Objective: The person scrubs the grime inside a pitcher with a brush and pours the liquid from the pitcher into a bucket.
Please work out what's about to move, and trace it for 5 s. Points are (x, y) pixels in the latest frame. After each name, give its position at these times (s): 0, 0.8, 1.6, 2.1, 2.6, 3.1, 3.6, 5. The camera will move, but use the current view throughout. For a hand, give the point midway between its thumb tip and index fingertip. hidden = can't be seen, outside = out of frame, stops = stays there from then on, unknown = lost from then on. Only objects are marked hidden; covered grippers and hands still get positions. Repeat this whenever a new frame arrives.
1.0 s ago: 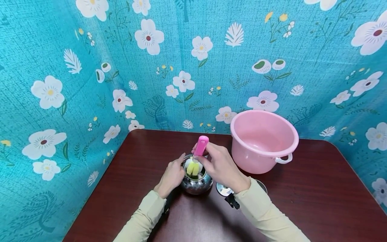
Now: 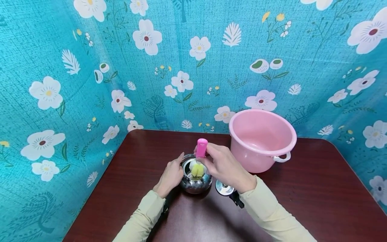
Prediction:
sponge brush with pink handle: (200, 159) (203, 156) (222, 154) (243, 160) (285, 182) (313, 200) (330, 209) (312, 211)
right hand: (199, 159) (204, 155) (228, 149) (251, 157) (292, 180) (318, 199) (331, 211) outside

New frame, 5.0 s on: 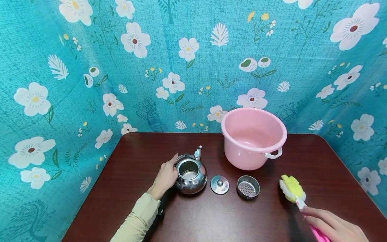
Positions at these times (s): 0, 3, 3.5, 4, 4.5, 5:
right hand: (309, 241) (301, 234) (279, 238) (247, 193) (216, 167) (199, 157)

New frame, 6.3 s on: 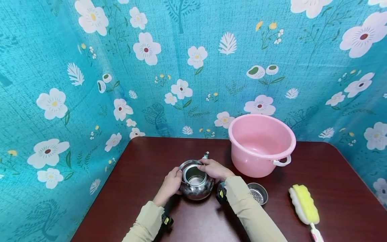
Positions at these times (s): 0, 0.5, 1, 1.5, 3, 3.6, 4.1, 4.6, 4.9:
stainless steel pitcher (teapot): (196, 182) (196, 181) (195, 181) (196, 179) (197, 177) (203, 172) (213, 170) (225, 164) (235, 160)
left hand: (186, 171) (186, 174) (185, 175) (185, 171) (187, 164) (194, 158) (203, 153) (216, 147) (225, 142)
right hand: (200, 165) (201, 164) (201, 164) (201, 163) (206, 161) (214, 159) (225, 157) (242, 155) (252, 151)

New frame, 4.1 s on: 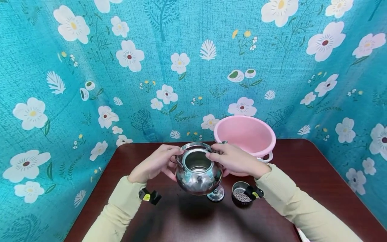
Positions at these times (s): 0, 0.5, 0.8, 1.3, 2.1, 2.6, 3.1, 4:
stainless steel pitcher (teapot): (198, 170) (210, 164) (219, 159) (229, 150) (236, 137) (238, 131) (240, 127) (242, 127)
left hand: (189, 155) (201, 148) (209, 143) (220, 133) (227, 122) (230, 115) (232, 112) (234, 113)
right hand: (209, 156) (224, 154) (233, 150) (245, 140) (249, 125) (252, 119) (254, 116) (257, 119)

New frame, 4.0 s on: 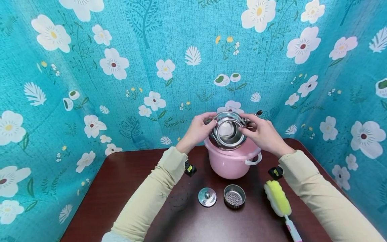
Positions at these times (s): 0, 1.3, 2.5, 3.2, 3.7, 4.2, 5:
left hand: (221, 117) (223, 122) (225, 125) stops

